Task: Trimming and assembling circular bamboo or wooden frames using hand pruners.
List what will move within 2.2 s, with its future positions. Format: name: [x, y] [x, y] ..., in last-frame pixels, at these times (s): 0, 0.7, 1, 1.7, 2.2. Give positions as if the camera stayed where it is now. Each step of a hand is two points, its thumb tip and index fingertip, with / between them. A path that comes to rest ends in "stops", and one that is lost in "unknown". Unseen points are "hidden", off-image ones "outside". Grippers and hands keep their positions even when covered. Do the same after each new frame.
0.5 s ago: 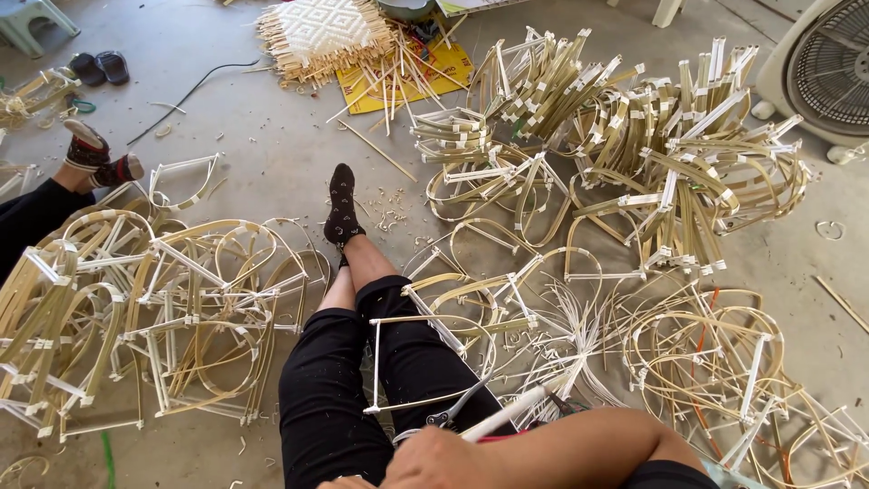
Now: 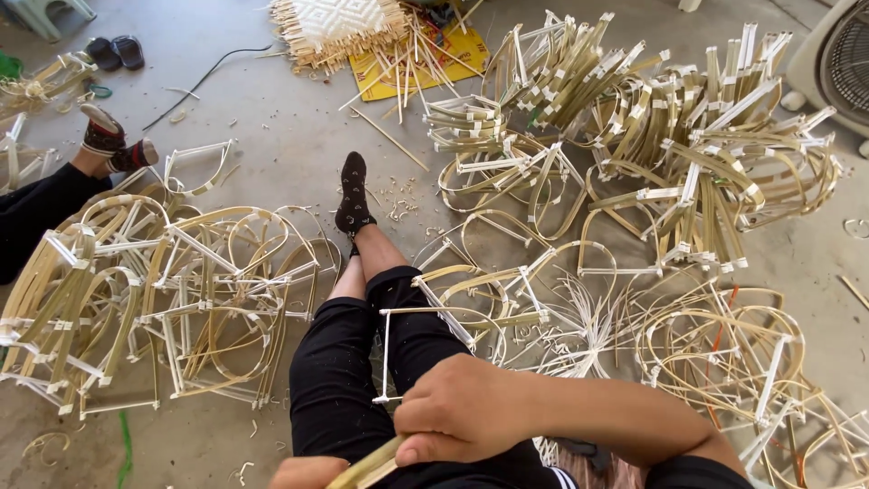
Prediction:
bent bamboo strip loop: [369, 465] [347, 470] [336, 473] [324, 474] [378, 347]
left hand: [349, 486]/outside [380, 456]/[379, 465] [369, 463]/[374, 468] [364, 474]/[369, 469] [279, 343]/[271, 328]
right hand: [405, 470]/[418, 440] [407, 465]/[394, 463] [401, 474]/[396, 467] [390, 482]/[395, 474] [427, 348]/[434, 374]

